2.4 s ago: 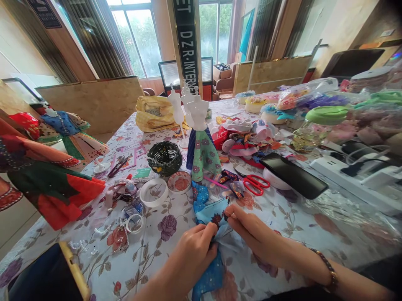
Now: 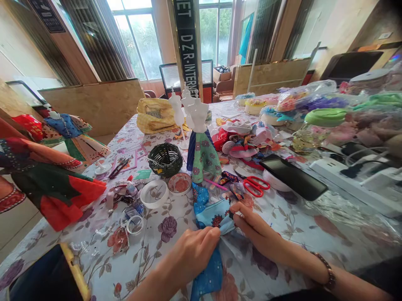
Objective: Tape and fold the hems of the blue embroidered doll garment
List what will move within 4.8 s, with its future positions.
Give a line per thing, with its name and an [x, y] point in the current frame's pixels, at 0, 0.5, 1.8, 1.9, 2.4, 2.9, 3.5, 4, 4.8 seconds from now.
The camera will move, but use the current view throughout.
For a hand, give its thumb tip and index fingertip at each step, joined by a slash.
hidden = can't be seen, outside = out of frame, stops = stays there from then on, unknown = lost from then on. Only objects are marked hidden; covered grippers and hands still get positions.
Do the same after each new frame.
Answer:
left hand: [217, 240]/[218, 240] [216, 235]/[219, 236] [225, 233]/[226, 237] [224, 233]/[226, 236] [223, 232]/[220, 223] [222, 231]/[219, 222] [221, 232]/[219, 222] [219, 234]/[218, 223] [213, 246]/[216, 225]
right hand: [233, 215]/[230, 221] [234, 217]/[232, 223] [234, 211]/[236, 219] [234, 211]/[235, 219] [236, 214]/[234, 218] [235, 241]/[234, 222] [234, 228]/[236, 218] [234, 223]/[237, 212] [230, 218]/[235, 209]

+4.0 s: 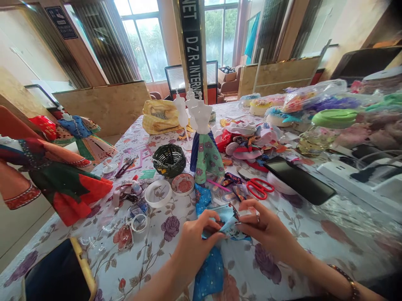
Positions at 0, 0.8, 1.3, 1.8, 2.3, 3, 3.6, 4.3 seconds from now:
left hand: [221, 235]/[220, 224] [215, 246]/[219, 225] [211, 248]/[216, 226] [218, 251]/[213, 225] [219, 237]/[214, 224] [217, 240]/[215, 228] [215, 239]/[212, 230] [216, 240]/[210, 232]
right hand: [236, 224]/[239, 214] [232, 219]/[238, 211] [235, 214]/[240, 209] [235, 211]/[241, 207] [235, 209]/[238, 207] [221, 244]/[219, 248] [221, 240]/[218, 251] [224, 241]/[220, 249]

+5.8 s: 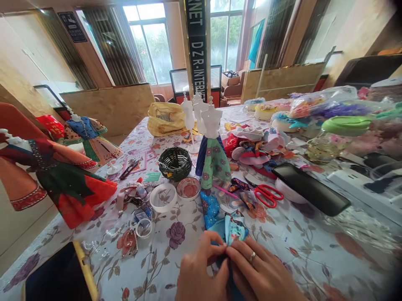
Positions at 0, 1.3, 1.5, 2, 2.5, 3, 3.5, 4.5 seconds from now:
blue embroidered doll garment: [229, 232] [201, 244] [199, 243] [203, 238] [202, 232] [201, 229] [204, 233] [202, 226]
left hand: [225, 262]/[224, 248] [179, 255]/[190, 255] [194, 265]/[188, 249] [191, 239]/[191, 226] [188, 216]/[197, 210] [225, 283]/[224, 274] outside/[215, 272] [204, 260]/[197, 245]
right hand: [239, 260]/[224, 254] [231, 229]/[223, 224] [224, 223]/[224, 226] [233, 243]/[233, 249] [214, 283]/[208, 294] [226, 235]/[221, 222] [233, 233]/[219, 219] [240, 248]/[216, 224]

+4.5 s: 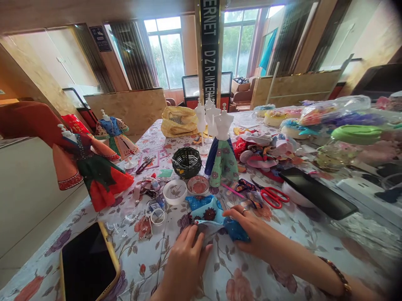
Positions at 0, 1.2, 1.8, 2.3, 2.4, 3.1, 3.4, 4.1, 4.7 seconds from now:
left hand: [212, 244]/[205, 234] [199, 229]/[205, 229] [193, 223]/[194, 224] [158, 217]/[160, 215] [153, 222]/[160, 218] [218, 263]/[223, 251] [205, 244]/[212, 233] [192, 239]/[204, 237] [202, 244]/[201, 248]
right hand: [245, 241]/[223, 218] [245, 238]/[226, 223] [237, 231]/[224, 218] [231, 225]/[225, 218] [231, 224]/[226, 219] [231, 229]/[220, 224] [236, 231]/[219, 225] [230, 233]/[219, 233] [218, 235]/[215, 240]

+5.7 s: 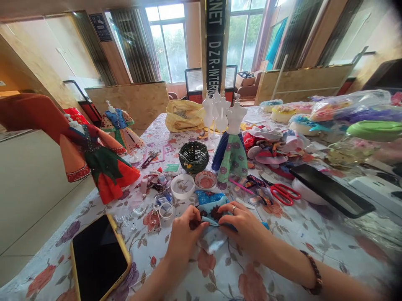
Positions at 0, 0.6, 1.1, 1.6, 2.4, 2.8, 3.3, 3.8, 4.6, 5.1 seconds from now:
white tape roll with red-printed core: [205, 180] [205, 180] [205, 180] [205, 180] [212, 187] [224, 192] [250, 200] [252, 181] [228, 177] [229, 188]
left hand: [207, 222]/[199, 224] [187, 220]/[186, 219] [166, 214]/[171, 214] [167, 211]/[171, 216] [179, 208]/[179, 214] [198, 207]/[198, 207] [243, 195]/[249, 193] [249, 191]/[252, 189] [235, 197]/[244, 188] [243, 201]/[247, 186]
right hand: [219, 224]/[218, 229] [217, 223]/[214, 230] [220, 223]/[215, 225] [224, 196]/[217, 194] [218, 188]/[215, 188] [234, 187]/[224, 184] [254, 183]/[241, 178] [265, 170]/[256, 170] [250, 186]/[245, 184] [250, 187]/[249, 194]

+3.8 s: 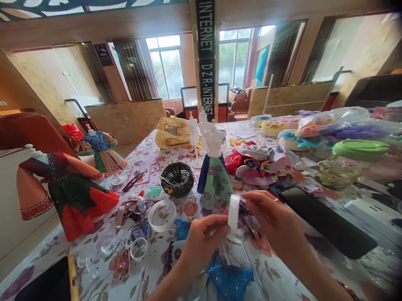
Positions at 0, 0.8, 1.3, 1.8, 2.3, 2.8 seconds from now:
white tape roll with red-printed core: [235, 215] [207, 209] [208, 223] [201, 215] [197, 209] [189, 208]
left hand: [231, 229]/[235, 225] [215, 236]/[224, 225] [225, 241]/[228, 221] [217, 226]/[220, 225] [209, 218]/[213, 212] [203, 219]/[204, 210]
right hand: [246, 203]/[238, 202] [230, 224]/[224, 222] [230, 225]/[230, 233] [227, 234]/[228, 241] [220, 240]/[223, 230] [221, 243]/[222, 232]

